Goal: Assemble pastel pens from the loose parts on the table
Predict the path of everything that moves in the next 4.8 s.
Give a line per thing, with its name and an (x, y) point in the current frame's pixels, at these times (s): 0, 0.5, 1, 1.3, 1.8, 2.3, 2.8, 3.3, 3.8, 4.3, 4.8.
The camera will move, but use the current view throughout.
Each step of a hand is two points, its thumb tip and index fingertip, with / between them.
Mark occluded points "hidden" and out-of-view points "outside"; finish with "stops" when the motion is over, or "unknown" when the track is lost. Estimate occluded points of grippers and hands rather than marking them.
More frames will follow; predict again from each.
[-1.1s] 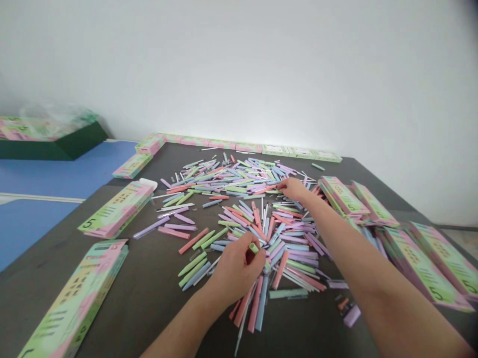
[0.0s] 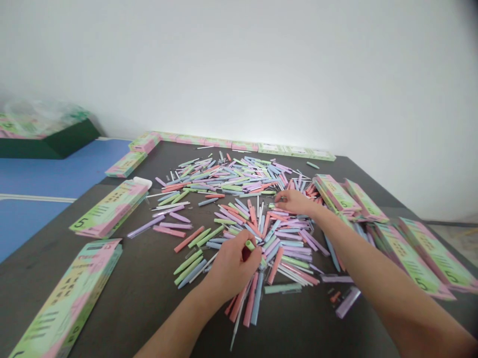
green pen rear barrel: (250, 246) (250, 245) (248, 243) (248, 243) (248, 243) (249, 243) (248, 243) (248, 244) (248, 244) (237, 238) (241, 260)
left hand: (258, 248)/(256, 254) (257, 248)/(255, 254) (250, 239)/(247, 245) (248, 238)/(246, 244) (248, 238)/(246, 245) (249, 239)/(246, 246) (249, 239)/(245, 246) (249, 239)/(247, 246) (249, 240)/(247, 246) (237, 225)/(235, 234) (255, 240)/(256, 229)
right hand: (278, 206)/(276, 204) (271, 207)/(269, 206) (273, 210)/(271, 209) (270, 211)/(267, 209) (282, 201)/(280, 199) (279, 204)/(278, 203) (266, 211)/(268, 210) (261, 209)/(262, 209) (255, 203)/(257, 204) (254, 200)/(257, 209) (252, 233)/(250, 239)

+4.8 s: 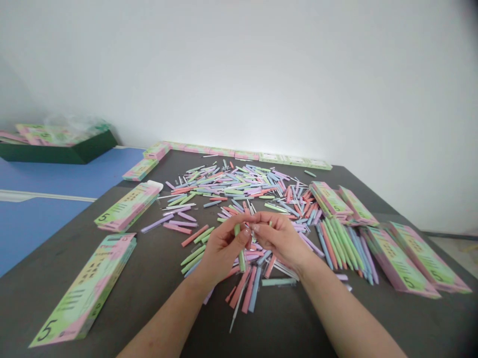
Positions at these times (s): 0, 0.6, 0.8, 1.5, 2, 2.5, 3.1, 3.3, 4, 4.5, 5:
green pen rear barrel: (240, 247) (232, 242) (234, 242) (238, 249) (239, 249) (236, 245) (233, 239) (235, 239) (235, 219) (236, 219) (246, 228)
small pen clicker piece: (249, 227) (256, 216) (257, 219) (251, 224) (251, 226) (251, 224) (249, 226) (249, 226) (260, 216) stops
left hand: (252, 230)/(254, 222) (244, 223)/(244, 225) (245, 225)/(247, 224) (248, 230)/(253, 222) (249, 231)/(255, 226) (246, 230)/(250, 223) (248, 226)/(244, 213) (249, 226)/(245, 217) (238, 218)/(231, 216) (238, 218)/(231, 208) (248, 234)/(252, 216)
right hand: (250, 225)/(249, 230) (261, 217)/(251, 214) (261, 219)/(258, 216) (259, 221)/(253, 222) (258, 221)/(249, 222) (258, 222)/(251, 225) (254, 228)/(247, 226) (252, 229)/(245, 228) (266, 215)/(261, 215) stops

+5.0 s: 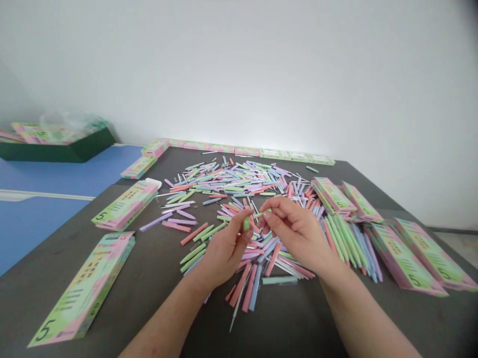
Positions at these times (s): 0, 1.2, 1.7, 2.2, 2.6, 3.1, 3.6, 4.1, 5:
green pen rear barrel: (246, 226) (247, 225) (247, 225) (240, 223) (238, 217) (227, 210) (226, 212) (228, 213) (231, 214)
left hand: (248, 232)/(252, 214) (246, 233)/(256, 220) (247, 232)/(255, 219) (246, 225)/(251, 212) (242, 222)/(246, 215) (230, 214)/(232, 202) (232, 214)/(231, 205) (233, 216)/(233, 206) (236, 217)/(237, 208)
right hand: (266, 216)/(260, 215) (260, 221)/(249, 220) (258, 221)/(248, 219) (246, 233)/(240, 207) (285, 207)/(268, 195) (284, 206)/(279, 206) (276, 208)/(274, 209) (270, 208)/(270, 207) (276, 207)/(272, 206)

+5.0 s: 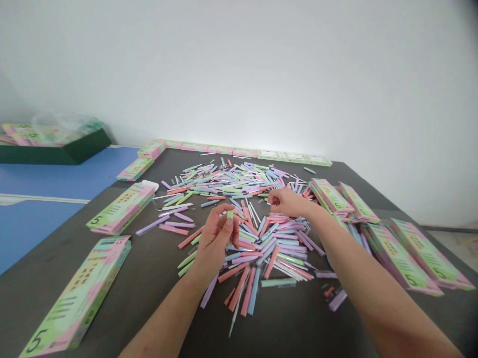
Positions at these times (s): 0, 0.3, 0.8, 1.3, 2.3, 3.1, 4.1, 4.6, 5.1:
green pen rear barrel: (229, 218) (229, 222) (226, 232) (222, 233) (218, 231) (220, 232) (223, 234) (227, 234) (235, 229)
white pen refill: hidden (269, 221) (259, 258) (261, 261) (274, 259) (274, 257) (276, 263) (273, 264) (264, 248)
left hand: (235, 220)/(235, 211) (239, 223)/(236, 210) (242, 234)/(244, 223) (241, 234)/(244, 229) (239, 231)/(241, 228) (241, 233)/(243, 231) (245, 236)/(249, 231) (249, 237)/(252, 235) (241, 233)/(252, 223)
right hand: (275, 209)/(271, 208) (265, 222)/(267, 218) (250, 250)/(251, 246) (249, 252)/(247, 247) (258, 247)/(252, 247) (258, 248)/(253, 250) (255, 248)/(250, 247) (250, 244)/(251, 249) (264, 224)/(262, 222)

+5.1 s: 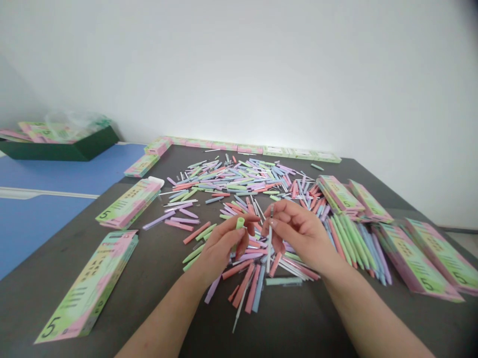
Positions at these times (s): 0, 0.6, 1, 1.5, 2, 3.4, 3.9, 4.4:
green pen rear barrel: (239, 226) (254, 234) (255, 233) (253, 231) (250, 232) (227, 213) hidden hidden
white pen refill: (270, 246) (290, 209) (272, 216) (271, 216) (266, 216) (236, 197) (201, 189) (210, 189)
left hand: (245, 230)/(257, 220) (254, 236)/(265, 244) (260, 236)/(265, 241) (260, 235)/(266, 235) (261, 234)/(267, 226) (230, 212)/(236, 217) (203, 200)/(208, 203) (210, 202)/(215, 206)
right hand: (269, 220)/(267, 218) (304, 199)/(305, 196) (277, 210)/(277, 205) (277, 210)/(277, 209) (271, 211)/(271, 212) (248, 213)/(243, 213) (214, 226)/(208, 231) (214, 230)/(217, 233)

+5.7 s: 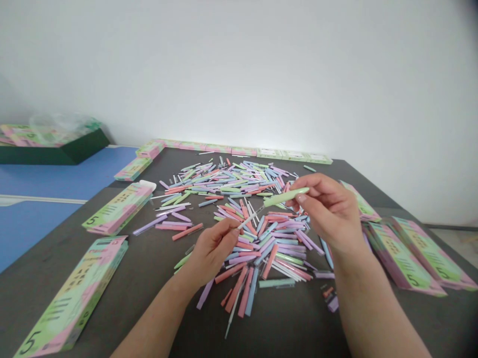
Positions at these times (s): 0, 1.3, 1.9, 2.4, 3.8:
green pen rear barrel: hidden (234, 234) (237, 236) (241, 237) (251, 241)
green tapered pen front barrel: (285, 197) (259, 227) (260, 230) (257, 234) (267, 241)
left hand: (236, 231)/(242, 239) (238, 236)/(244, 229) (241, 238)/(247, 231) (243, 245)/(247, 234) (251, 249)/(256, 238)
right hand: (297, 196)/(293, 192) (265, 230)/(261, 227) (266, 232)/(262, 229) (263, 231)/(266, 245) (273, 242)/(270, 245)

